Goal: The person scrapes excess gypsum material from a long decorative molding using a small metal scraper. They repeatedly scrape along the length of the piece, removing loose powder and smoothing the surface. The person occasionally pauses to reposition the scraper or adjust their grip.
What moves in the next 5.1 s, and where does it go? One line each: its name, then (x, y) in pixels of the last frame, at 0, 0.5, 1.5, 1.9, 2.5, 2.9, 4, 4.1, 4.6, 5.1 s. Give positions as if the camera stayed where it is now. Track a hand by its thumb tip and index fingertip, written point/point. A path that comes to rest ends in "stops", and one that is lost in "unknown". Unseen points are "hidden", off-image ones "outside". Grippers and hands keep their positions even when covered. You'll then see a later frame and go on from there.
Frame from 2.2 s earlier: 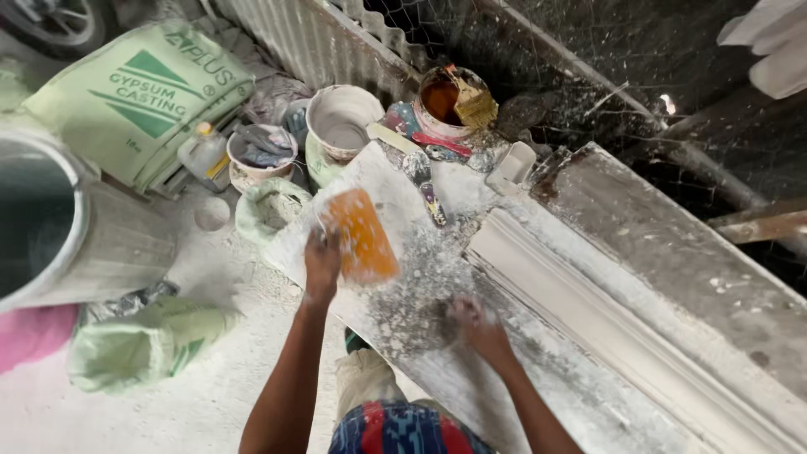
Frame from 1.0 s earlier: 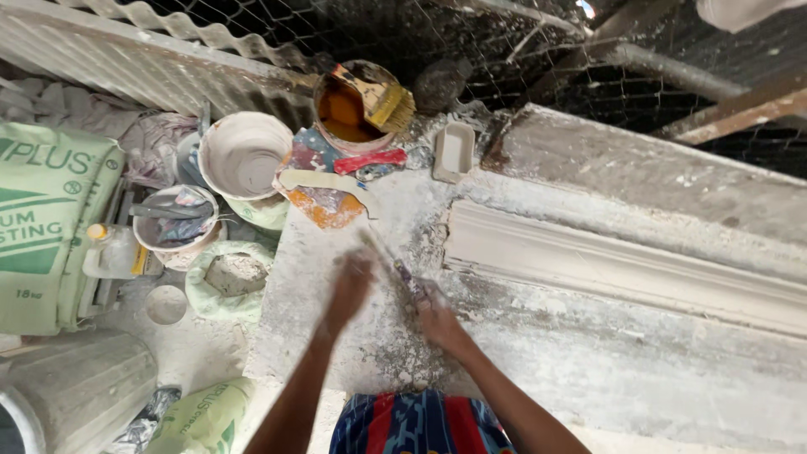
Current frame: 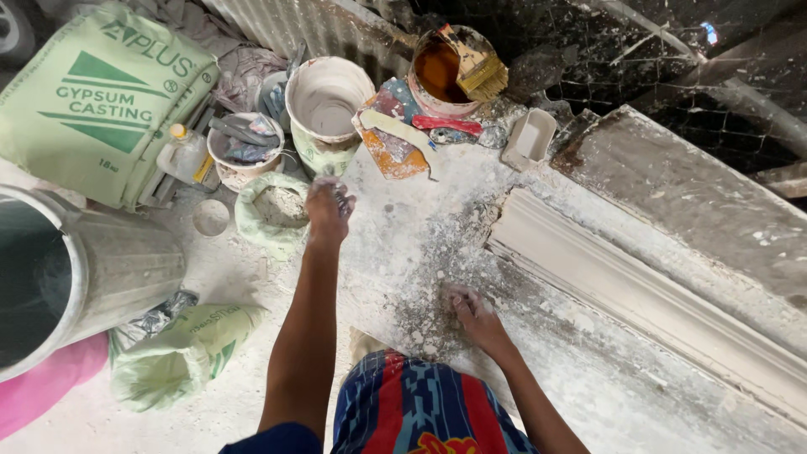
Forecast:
small metal scraper: (335, 192) (367, 240) (470, 276) (462, 255) (505, 278) (522, 288) (598, 324) (578, 310) (645, 342) (671, 358)
left hand: (332, 175)/(338, 168) (367, 241)/(374, 246) (447, 283)/(449, 279) (437, 270)/(447, 265) (477, 289)/(482, 285) (493, 298)/(500, 293) (573, 330)/(565, 331) (553, 318)/(552, 315) (620, 349)/(613, 346) (647, 362)/(638, 359)
right hand: (455, 298)/(450, 288) (464, 299)/(459, 290) (576, 337)/(596, 330) (576, 328)/(603, 323) (575, 329)/(602, 324) (577, 331)/(604, 324) (611, 343)/(639, 342) (616, 349)/(650, 348) (689, 391)/(716, 383) (702, 389)/(726, 378)

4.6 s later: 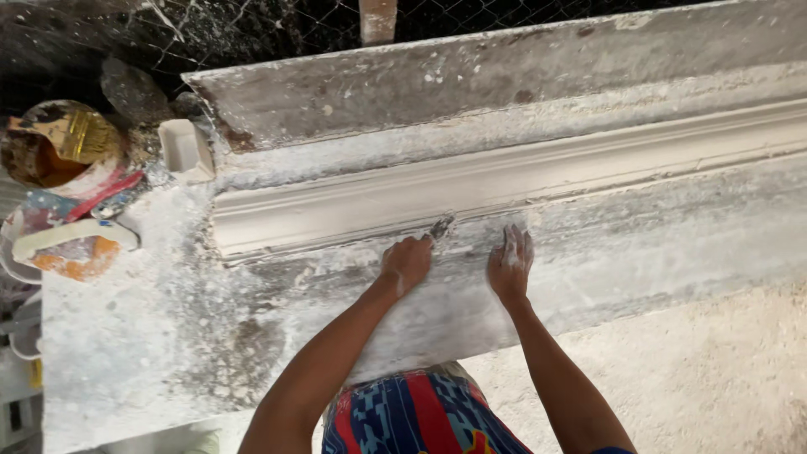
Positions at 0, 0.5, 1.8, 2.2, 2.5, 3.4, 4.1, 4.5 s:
small metal scraper: (436, 231) (460, 228) (514, 219) (556, 208) (539, 215) (581, 204) (601, 200) (622, 194)
left hand: (427, 251)/(427, 251) (451, 244)/(450, 245) (508, 242)/(510, 236) (542, 232)/(542, 227) (532, 233)/(535, 227) (574, 224)/(571, 219) (596, 220)/(597, 210) (613, 217)/(611, 212)
right hand: (496, 241)/(507, 218) (510, 228)/(525, 204) (622, 209)/(630, 187) (622, 208)/(629, 188) (636, 215)/(641, 197) (657, 220)/(661, 205) (681, 197)/(688, 178) (692, 192)/(699, 174)

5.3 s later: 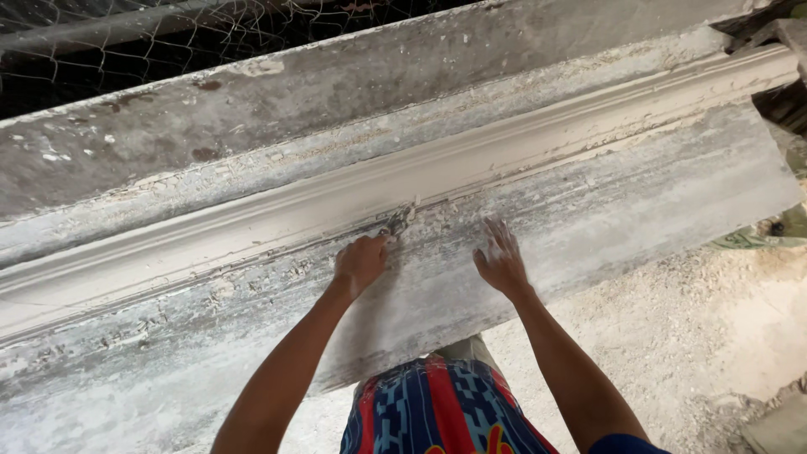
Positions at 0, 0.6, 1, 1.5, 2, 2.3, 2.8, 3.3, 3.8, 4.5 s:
small metal scraper: (395, 224) (421, 219) (465, 205) (487, 203) (457, 211) (545, 182) (495, 200) (508, 198) (531, 187) (536, 192)
left hand: (385, 247)/(393, 242) (415, 244)/(419, 232) (457, 231)/(459, 220) (476, 225)/(484, 215) (446, 233)/(451, 228) (538, 204)/(540, 197) (481, 218)/(494, 200) (502, 217)/(507, 208) (528, 206)/(533, 197) (536, 211)/(533, 205)
right hand: (473, 247)/(481, 217) (527, 199)/(530, 176) (530, 200)/(536, 175) (534, 196)/(542, 170) (546, 198)/(553, 174) (556, 196)/(565, 172) (629, 171)/(638, 148) (638, 165)/(647, 147) (639, 174)/(647, 156) (635, 178)/(648, 159)

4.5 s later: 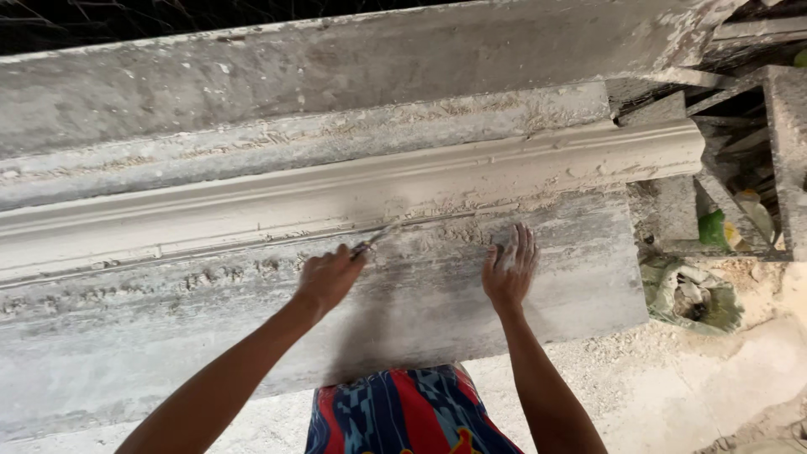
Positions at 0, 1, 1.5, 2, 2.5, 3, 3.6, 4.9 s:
small metal scraper: (371, 242) (486, 230) (480, 221) (463, 219) (479, 221) (464, 262) (488, 220) (548, 216)
left hand: (361, 265)/(366, 255) (472, 242)/(469, 247) (469, 238)/(472, 237) (449, 241)/(455, 234) (468, 238)/(473, 229) (458, 286)/(453, 273) (482, 236)/(482, 228) (536, 238)/(538, 231)
right hand: (494, 245)/(516, 225) (503, 256)/(522, 238) (500, 270)/(523, 250) (595, 242)/(615, 224) (591, 239)/(610, 224) (594, 237)/(612, 223) (603, 234)/(617, 221) (608, 241)/(607, 234)

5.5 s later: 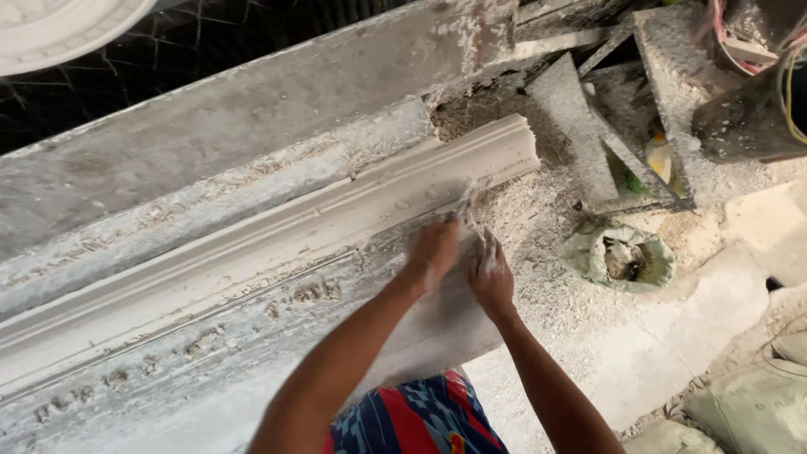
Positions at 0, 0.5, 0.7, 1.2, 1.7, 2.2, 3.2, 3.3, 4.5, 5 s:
small metal scraper: (460, 208) (476, 197) (460, 206) (497, 188) (476, 103) (401, 133) (391, 228) (425, 213) (340, 306) (162, 437)
left hand: (450, 230)/(454, 229) (466, 217)/(470, 213) (455, 231)/(458, 225) (495, 209)/(494, 204) (467, 128)/(475, 111) (378, 145)/(387, 144) (380, 257)/(384, 248) (414, 236)/(414, 241) (340, 330)/(324, 305) (181, 451)/(163, 443)
right hand: (474, 250)/(489, 230) (471, 253)/(490, 233) (471, 256)/(490, 235) (468, 264)/(482, 249) (472, 254)/(490, 233) (474, 255)/(490, 233) (480, 241)/(495, 222) (481, 242)/(496, 225) (481, 233)/(499, 207) (276, 318)/(276, 301)

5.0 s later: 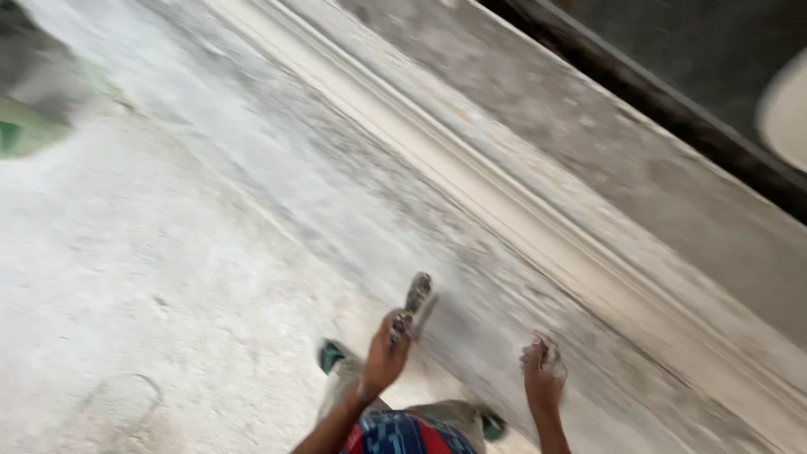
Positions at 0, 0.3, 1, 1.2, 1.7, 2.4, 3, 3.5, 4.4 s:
small metal scraper: (411, 306) (280, 263) (147, 112) (129, 59) outside outside (140, 1) (163, 3) outside
left hand: (408, 329)/(404, 309) (280, 295)/(271, 278) (146, 127)/(148, 122) (129, 70)/(127, 62) (131, 7)/(136, 6) (144, 5)/(149, 16) (113, 13)/(128, 7) (137, 7)/(152, 14) outside
right hand: (529, 341)/(535, 331) (391, 259)/(384, 264) (232, 93)/(238, 86) (216, 60)/(227, 55) (185, 7)/outside (194, 11)/outside outside/(194, 2) outside outside

